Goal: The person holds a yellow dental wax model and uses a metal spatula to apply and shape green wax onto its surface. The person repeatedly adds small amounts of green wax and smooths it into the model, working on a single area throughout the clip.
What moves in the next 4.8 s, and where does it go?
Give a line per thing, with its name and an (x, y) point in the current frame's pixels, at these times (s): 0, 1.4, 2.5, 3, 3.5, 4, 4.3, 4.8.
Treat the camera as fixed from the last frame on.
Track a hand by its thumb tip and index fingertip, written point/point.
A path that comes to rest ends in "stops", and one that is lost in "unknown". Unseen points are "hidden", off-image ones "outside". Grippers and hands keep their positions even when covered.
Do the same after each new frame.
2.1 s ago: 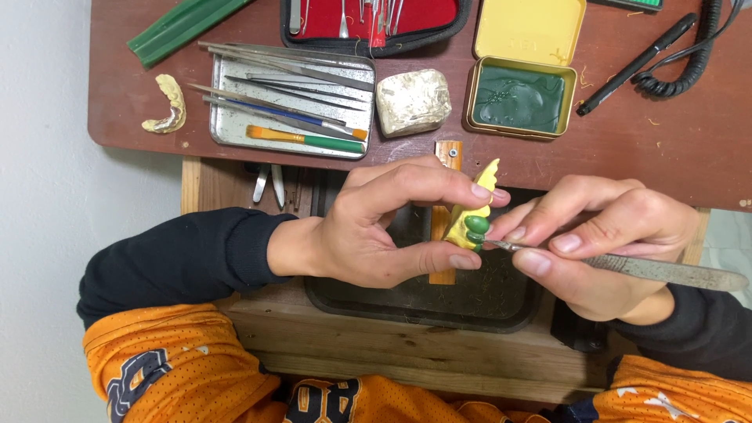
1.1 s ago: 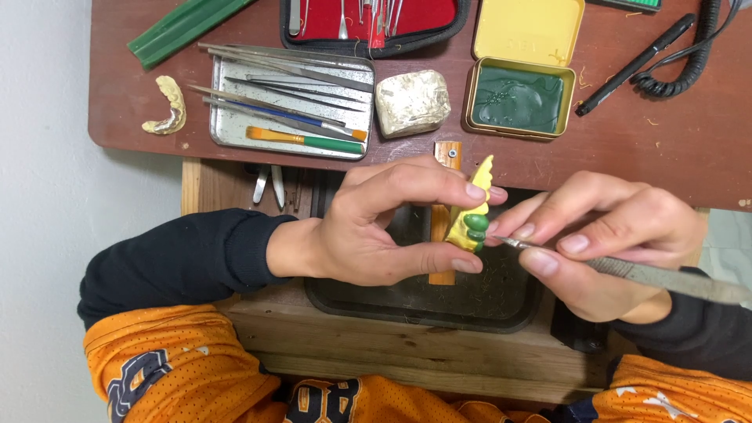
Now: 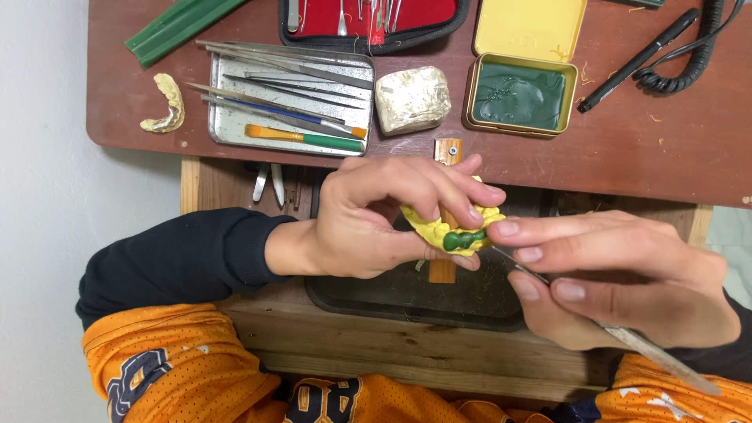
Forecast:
yellow dental model with green wax: (452, 229) (450, 233) (451, 236) (450, 238) (452, 237) (464, 231) (458, 199) (464, 224)
flat-handled metal wax spatula: (602, 321) (593, 327) (591, 331) (587, 338) (586, 340) (612, 329) (596, 306) (594, 324)
left hand: (462, 269)/(437, 226) (465, 261)/(445, 233) (466, 267)/(444, 237) (466, 273)/(440, 238) (462, 272)/(444, 232) (460, 266)/(452, 210) (462, 233)/(465, 174) (457, 245)/(463, 211)
right hand: (512, 279)/(542, 273) (498, 291)/(506, 259) (494, 287)/(514, 278) (519, 299)/(505, 266) (529, 298)/(507, 269) (535, 292)/(531, 256) (509, 257)/(514, 233) (522, 284)/(520, 251)

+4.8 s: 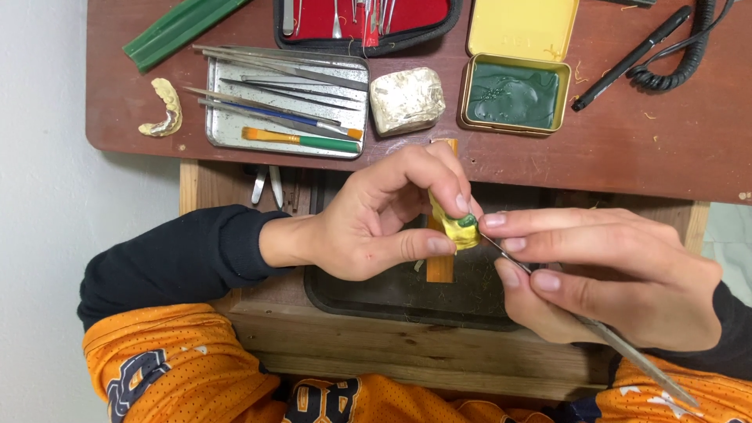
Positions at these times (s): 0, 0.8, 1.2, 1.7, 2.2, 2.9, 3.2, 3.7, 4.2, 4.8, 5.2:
yellow dental model with green wax: (456, 221) (456, 234) (455, 236) (453, 240) (456, 204) (455, 201) (458, 204) (456, 209) (454, 205) stops
flat-handled metal wax spatula: (586, 320) (585, 333) (585, 334) (582, 339) (604, 326) (597, 305) (582, 317) (599, 312) (602, 300) stops
left hand: (449, 242)/(454, 208) (443, 257)/(457, 218) (445, 260)/(453, 222) (451, 261)/(439, 225) (447, 238)/(448, 154) (455, 234)/(470, 180) (435, 215)/(477, 182) (442, 230)/(475, 180) (446, 231)/(473, 175) (449, 227)/(476, 172) (451, 227)/(477, 172)
right hand: (516, 281)/(512, 247) (533, 300)/(513, 267) (531, 301)/(512, 270) (531, 304)/(509, 270) (529, 287)/(531, 255) (508, 264)/(518, 253) (512, 278)/(510, 247) (509, 261)/(529, 260) (506, 251)/(520, 244) (506, 243)/(515, 236) (505, 240)/(514, 237)

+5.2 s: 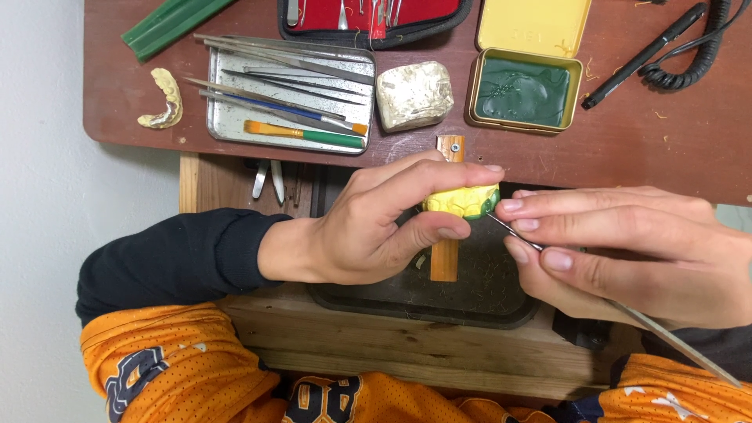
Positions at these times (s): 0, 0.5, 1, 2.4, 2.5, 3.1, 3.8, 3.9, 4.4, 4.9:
yellow dental model with green wax: (463, 201) (463, 201) (462, 203) (465, 231) (464, 231) (465, 234) (465, 240) (465, 240) (467, 241) (484, 213)
flat-handled metal wax spatula: (612, 301) (613, 308) (614, 310) (632, 315) (632, 312) (633, 304) (636, 307) (636, 307) (638, 308) (610, 345)
left hand: (461, 228)/(489, 171) (459, 223)/(487, 173) (458, 225)/(487, 175) (456, 252)/(492, 206) (457, 249)/(491, 207) (462, 253)/(490, 211) (464, 258)/(492, 221) (463, 259)/(493, 220) (454, 260)/(495, 219) (463, 260)/(487, 205)
right hand: (515, 241)/(526, 238) (520, 249)/(522, 231) (523, 254)/(518, 230) (542, 300)/(527, 262) (549, 296)/(528, 267) (551, 298)/(530, 271) (549, 301)/(525, 265) (548, 300)/(526, 265) (549, 302)/(525, 264) (558, 304)/(532, 268)

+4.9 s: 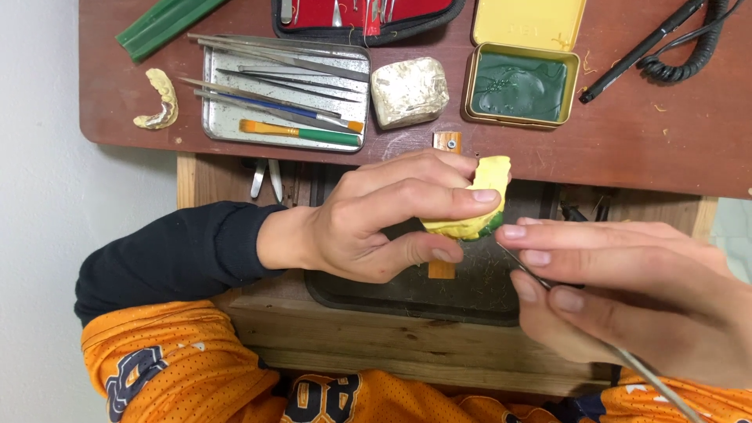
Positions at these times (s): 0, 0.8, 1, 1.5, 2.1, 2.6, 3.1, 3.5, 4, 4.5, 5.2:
flat-handled metal wax spatula: (605, 341) (588, 339) (588, 338) (589, 339) (594, 337) (591, 335) (591, 337) (594, 335) (594, 335) (599, 333) (604, 329)
right hand: (553, 300)/(526, 264) (543, 293)/(518, 254) (544, 292)/(517, 253) (543, 291)/(515, 254) (533, 293)/(519, 251) (527, 286)/(518, 249) (527, 294)/(514, 249) (529, 289)/(519, 251) (531, 287)/(518, 250) (529, 280)/(525, 242) (518, 272)/(528, 243)

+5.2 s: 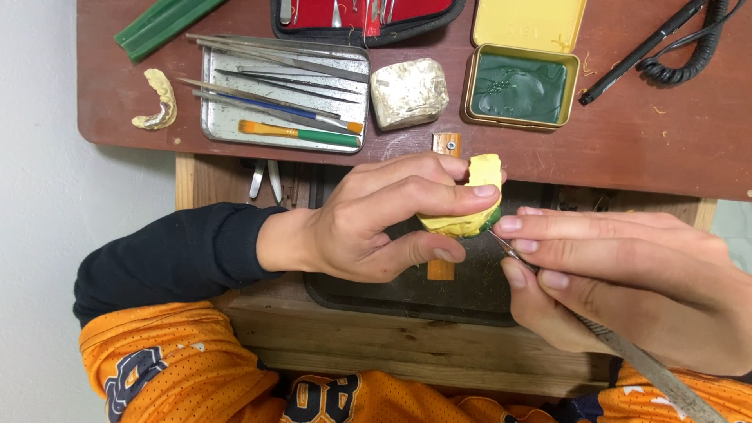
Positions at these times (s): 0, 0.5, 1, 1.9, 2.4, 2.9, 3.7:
left hand: (459, 257)/(480, 195) (460, 265)/(479, 196) (447, 243)/(481, 192) (469, 256)/(472, 194) (468, 259)/(471, 196) (468, 261)/(474, 194) (432, 238)/(481, 197)
right hand: (517, 274)/(528, 246) (545, 290)/(526, 252) (545, 279)/(529, 239) (546, 268)/(534, 230) (560, 278)/(532, 234) (562, 279)/(531, 235) (518, 272)/(527, 253)

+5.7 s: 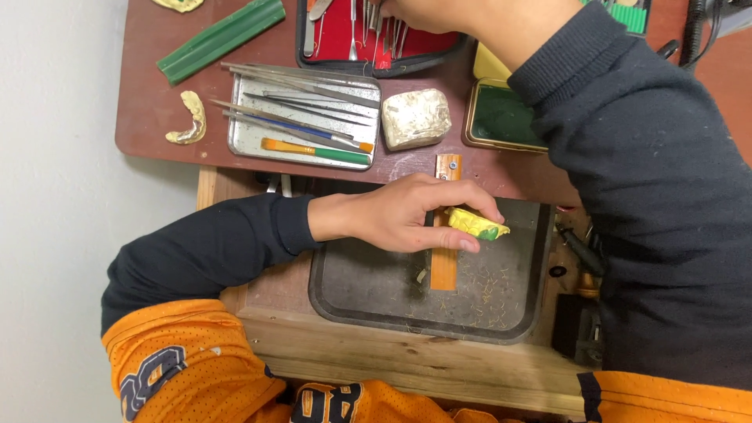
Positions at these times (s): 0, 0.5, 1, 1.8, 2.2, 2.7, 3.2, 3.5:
slim metal dental carver: hidden hidden hidden (367, 21) (370, 13) (467, 98) (632, 242) (642, 298)

